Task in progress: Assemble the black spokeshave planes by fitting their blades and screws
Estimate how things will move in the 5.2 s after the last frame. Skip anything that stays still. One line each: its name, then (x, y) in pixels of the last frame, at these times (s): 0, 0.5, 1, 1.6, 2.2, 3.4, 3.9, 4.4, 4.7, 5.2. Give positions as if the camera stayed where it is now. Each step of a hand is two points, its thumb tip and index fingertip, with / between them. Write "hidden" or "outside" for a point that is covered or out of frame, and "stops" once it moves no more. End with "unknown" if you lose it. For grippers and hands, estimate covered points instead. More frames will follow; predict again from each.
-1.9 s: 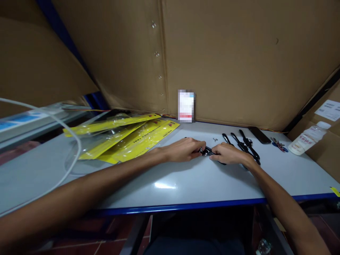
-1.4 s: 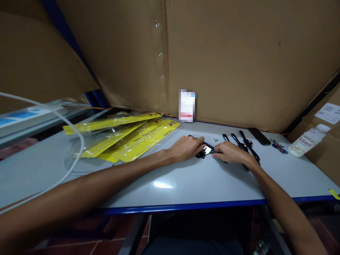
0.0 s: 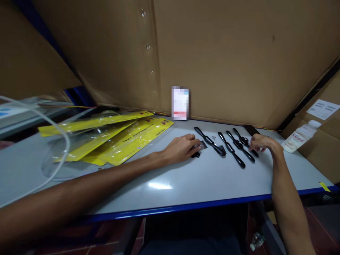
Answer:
black spokeshave body: (245, 141) (247, 133) (211, 148) (209, 153) (205, 152) stops
slotted steel blade: (202, 145) (201, 141) (194, 139) (187, 136) stops
left hand: (200, 148)/(199, 147) (198, 148)/(201, 149) (197, 141)/(197, 142) (204, 149)/(202, 149) (203, 148)/(200, 149) (201, 144)/(200, 147) (203, 150)/(203, 152) stops
right hand: (248, 151)/(252, 149) (245, 143)/(257, 142) (217, 158)/(227, 154) (210, 161)/(219, 158) (208, 162)/(218, 159) (208, 161)/(217, 161) stops

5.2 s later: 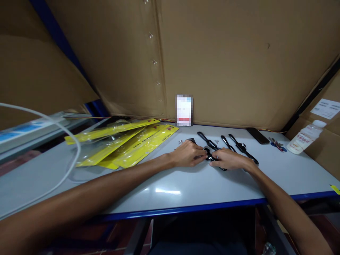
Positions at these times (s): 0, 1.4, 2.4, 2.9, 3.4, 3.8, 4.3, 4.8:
black spokeshave body: (241, 147) (241, 147) (242, 147) (241, 131) (227, 133) (212, 140) (225, 134) (216, 154)
black spokeshave body: (208, 155) (208, 156) (209, 155) (221, 143) stops
slotted steel blade: hidden (207, 155) (210, 152) (207, 150) (200, 145) (194, 146) (187, 148) (181, 149)
left hand: (206, 154)/(205, 156) (202, 153)/(202, 153) (197, 147)/(200, 148) (203, 151)/(209, 148) (203, 144)/(207, 146) (197, 146)/(200, 153) (194, 151)/(197, 152) (215, 152)/(212, 149)
right hand: (210, 164)/(219, 165) (210, 164)/(218, 165) (245, 157)/(250, 154) (241, 141)/(248, 142) (223, 137)/(229, 141) (208, 145)/(214, 148) (223, 141)/(226, 144) (217, 160)/(225, 160)

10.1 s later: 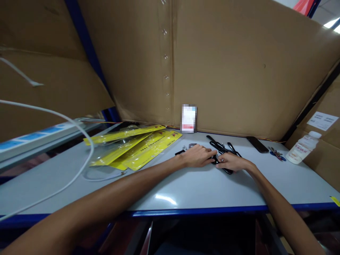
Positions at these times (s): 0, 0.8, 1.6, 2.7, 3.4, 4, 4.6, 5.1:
left hand: (214, 160)/(212, 158) (212, 153)/(209, 156) (213, 153)/(209, 157) (213, 157)/(214, 155) (209, 157)/(212, 157) (208, 158)/(211, 157) (212, 163)/(211, 164) (215, 164)/(215, 164)
right hand: (216, 167)/(224, 166) (217, 167)/(224, 167) (217, 166)/(224, 166) (216, 163)/(222, 166) (216, 164)/(222, 166) (215, 164)/(219, 168) (217, 173)/(216, 175) unknown

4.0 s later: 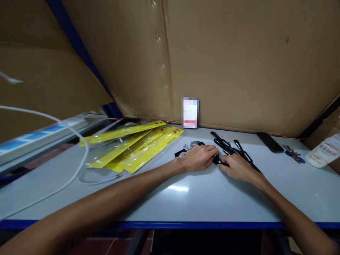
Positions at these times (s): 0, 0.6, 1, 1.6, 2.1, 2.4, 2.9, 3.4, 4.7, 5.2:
black spokeshave body: (217, 159) (217, 165) (218, 162) (221, 164) (221, 161) (220, 161) (220, 155) (231, 151) (222, 144) (250, 136)
left hand: (213, 158)/(216, 157) (216, 164)/(216, 165) (219, 166)/(219, 165) (221, 164)/(219, 163) (221, 164)/(219, 160) (217, 159)/(217, 158) (214, 148)/(213, 150) (219, 162)/(224, 151) (217, 159)/(218, 158) (218, 160)/(219, 158)
right hand: (220, 165)/(225, 169) (222, 175)/(221, 176) unknown

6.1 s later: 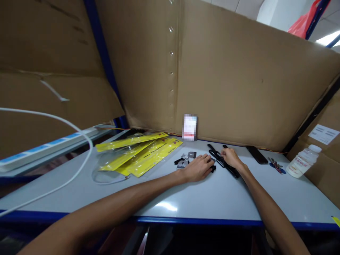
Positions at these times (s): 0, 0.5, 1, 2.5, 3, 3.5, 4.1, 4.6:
black spokeshave body: (220, 157) (220, 157) (230, 158) (237, 156) stops
black spokeshave body: (234, 161) (236, 161) (243, 165) (259, 169) stops
black spokeshave body: (229, 156) (228, 158) (233, 159) (239, 158) (236, 151) (235, 145) (240, 145) (240, 146)
black spokeshave body: (222, 162) (222, 163) (231, 163) (238, 162) stops
slotted steel blade: (192, 154) (192, 154) (192, 154) (224, 155) (227, 155) stops
slotted steel blade: (182, 164) (182, 164) (182, 164) (231, 167) (239, 168) (239, 170) (244, 173) (244, 176)
black cap iron: (213, 169) (212, 168) (213, 168) hidden hidden (213, 175) (194, 167) (194, 167)
left hand: (211, 169)/(212, 168) (214, 172)/(218, 160) (213, 171)/(215, 167) (231, 176)/(228, 163) (246, 179)/(242, 165) (213, 171)/(214, 158) (243, 177)/(243, 168) (240, 186)/(243, 174)
right hand: (224, 155)/(220, 156) (220, 154)/(217, 148) (226, 159)/(223, 156) (245, 170)/(242, 167) (241, 155)/(241, 156) (241, 152)/(240, 153) (245, 152)/(245, 153) (245, 152)/(244, 152)

